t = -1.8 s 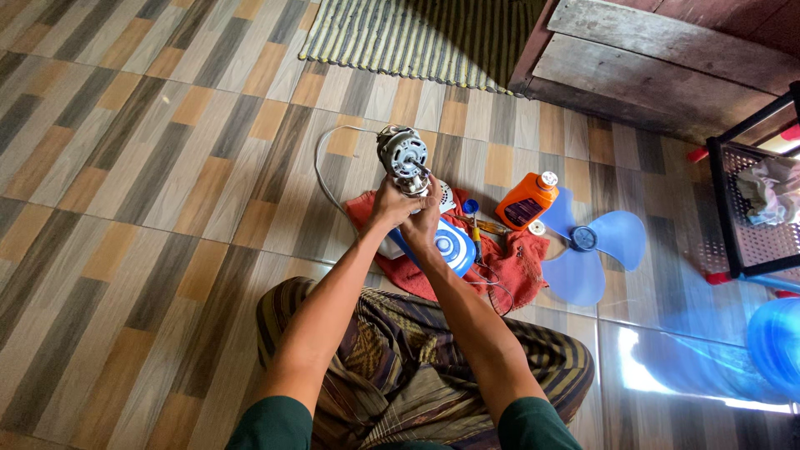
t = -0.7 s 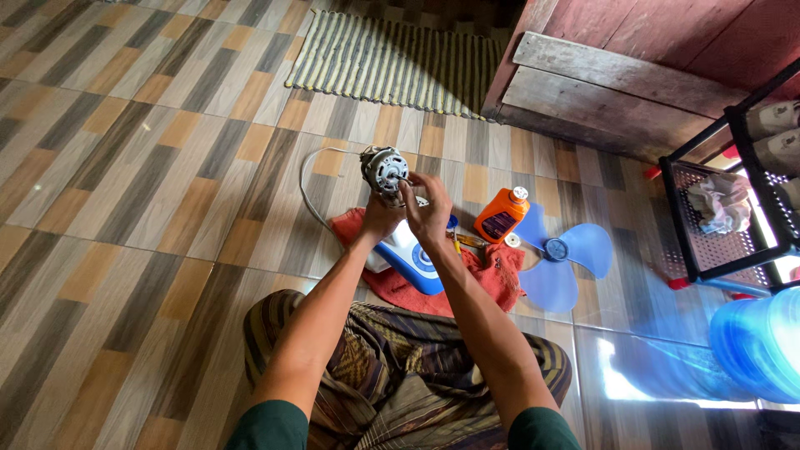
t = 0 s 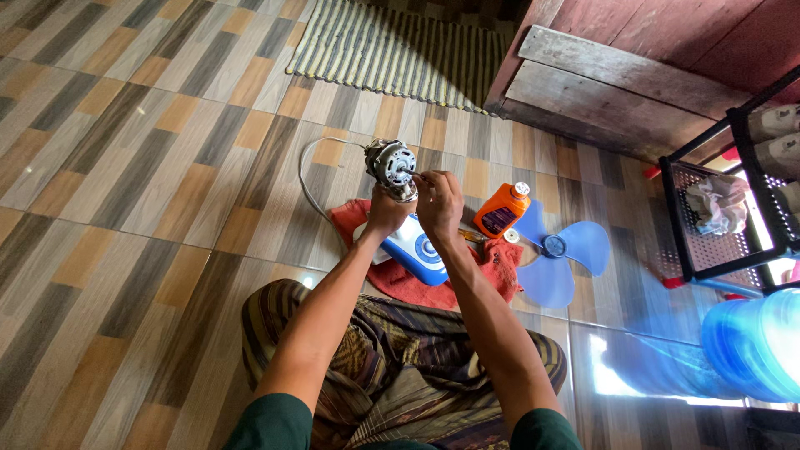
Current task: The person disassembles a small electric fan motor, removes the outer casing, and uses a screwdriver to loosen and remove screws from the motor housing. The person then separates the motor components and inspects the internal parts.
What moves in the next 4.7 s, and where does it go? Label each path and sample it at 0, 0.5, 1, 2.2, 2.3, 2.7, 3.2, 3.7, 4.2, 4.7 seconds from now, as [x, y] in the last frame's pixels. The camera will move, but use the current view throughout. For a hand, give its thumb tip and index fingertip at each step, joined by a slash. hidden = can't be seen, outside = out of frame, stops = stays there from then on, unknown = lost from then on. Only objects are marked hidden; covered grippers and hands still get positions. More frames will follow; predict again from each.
left hand: [417, 192]/[416, 187] [420, 196]/[415, 179] [419, 198]/[416, 189] [417, 191]/[412, 177] stops

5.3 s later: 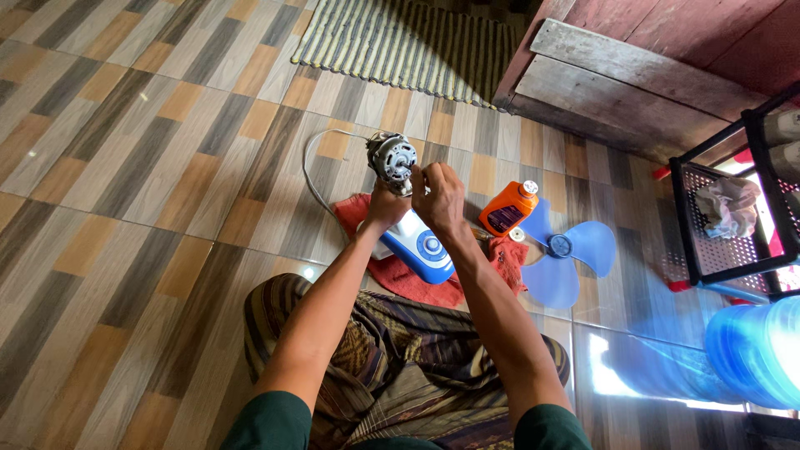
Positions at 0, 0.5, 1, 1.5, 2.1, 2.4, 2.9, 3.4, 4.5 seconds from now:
left hand: [420, 187]/[413, 169] [420, 184]/[413, 170] [418, 191]/[410, 169] [420, 194]/[412, 174] [419, 198]/[410, 171] [419, 195]/[401, 170] [413, 198]/[402, 178] [417, 200]/[403, 177] [420, 203]/[409, 182]
right hand: [413, 168]/[427, 182] [412, 168]/[426, 184] [410, 170]/[428, 176] [414, 166]/[425, 181] [410, 168]/[427, 183] [462, 160]/[470, 173] [458, 236]/[469, 238] [457, 241]/[465, 240] [470, 215]/[473, 212]

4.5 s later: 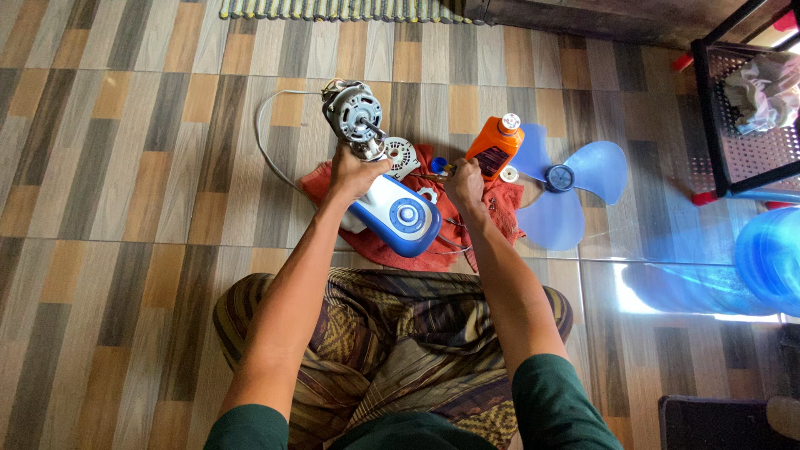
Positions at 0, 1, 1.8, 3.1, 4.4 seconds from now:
yellow and black screwdriver: [446, 172] [440, 179] [436, 179] [432, 176] [426, 93]
right hand: [449, 164]/[452, 160] [442, 175]/[436, 168] [439, 177]/[432, 168] [430, 175]/[429, 168] [433, 83]/[448, 63]

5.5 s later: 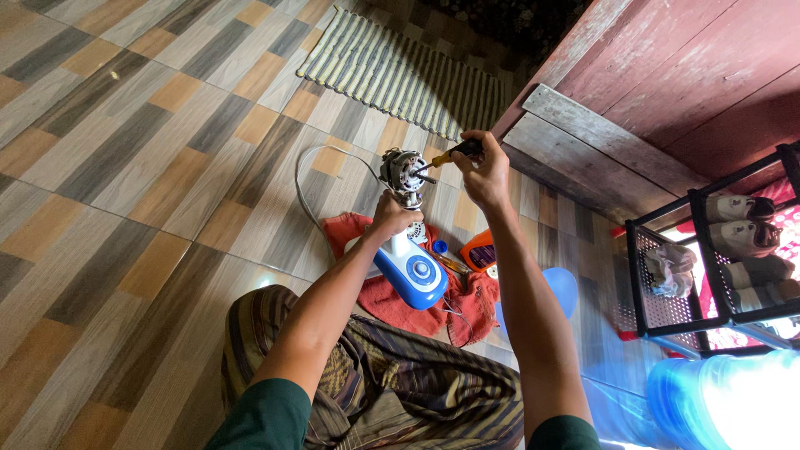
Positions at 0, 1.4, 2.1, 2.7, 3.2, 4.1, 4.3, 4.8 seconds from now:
yellow and black screwdriver: [448, 156] [474, 163] [471, 226] [463, 237] [447, 240] [448, 242] [457, 239] [479, 202]
left hand: [420, 214]/[417, 204] [420, 217]/[416, 212] [418, 212]/[403, 186] [420, 212]/[402, 182] [419, 212]/[402, 184] [419, 216]/[399, 188] [419, 216]/[399, 189] [419, 217]/[410, 200]
right hand: [451, 153]/[461, 135] [486, 164]/[496, 156] [475, 223]/[482, 220] [461, 233]/[464, 229] [444, 242]/[442, 236] [443, 243]/[445, 234] [451, 236]/[455, 232] [484, 198]/[493, 192]

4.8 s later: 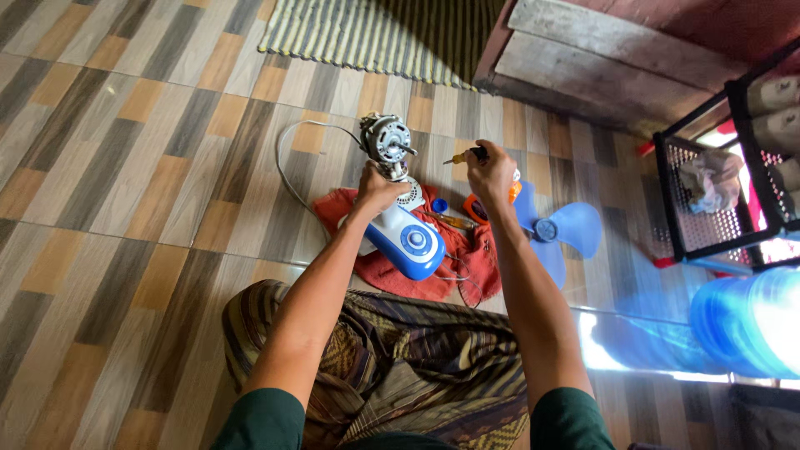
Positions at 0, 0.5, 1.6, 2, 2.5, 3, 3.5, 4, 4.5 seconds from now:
yellow and black screwdriver: [465, 156] [453, 111] [423, 119] [423, 120] [426, 119] [439, 123] [464, 191] [459, 224] [448, 228]
right hand: [469, 152]/[479, 142] [466, 108]/[471, 89] [437, 120]/[433, 97] [436, 123]/[432, 100] [439, 122]/[435, 100] [454, 124]/[456, 109] [476, 192]/[480, 190] [463, 217]/[471, 223] [449, 236]/[456, 237]

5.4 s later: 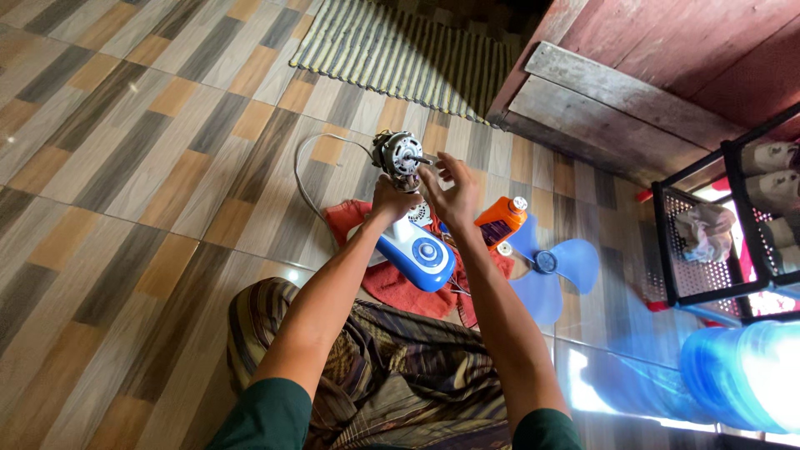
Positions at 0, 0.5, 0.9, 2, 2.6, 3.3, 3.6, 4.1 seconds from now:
blue and white fan body with exposed motor: [400, 164] [399, 163] [395, 161] [387, 161] stops
right hand: [423, 173]/[439, 156] [423, 162]/[425, 156] [414, 153]/[426, 159] [410, 146]/[414, 145] [407, 145]/[409, 144] [407, 134]/[416, 157] [405, 131]/[416, 154] [403, 141]/[412, 144]

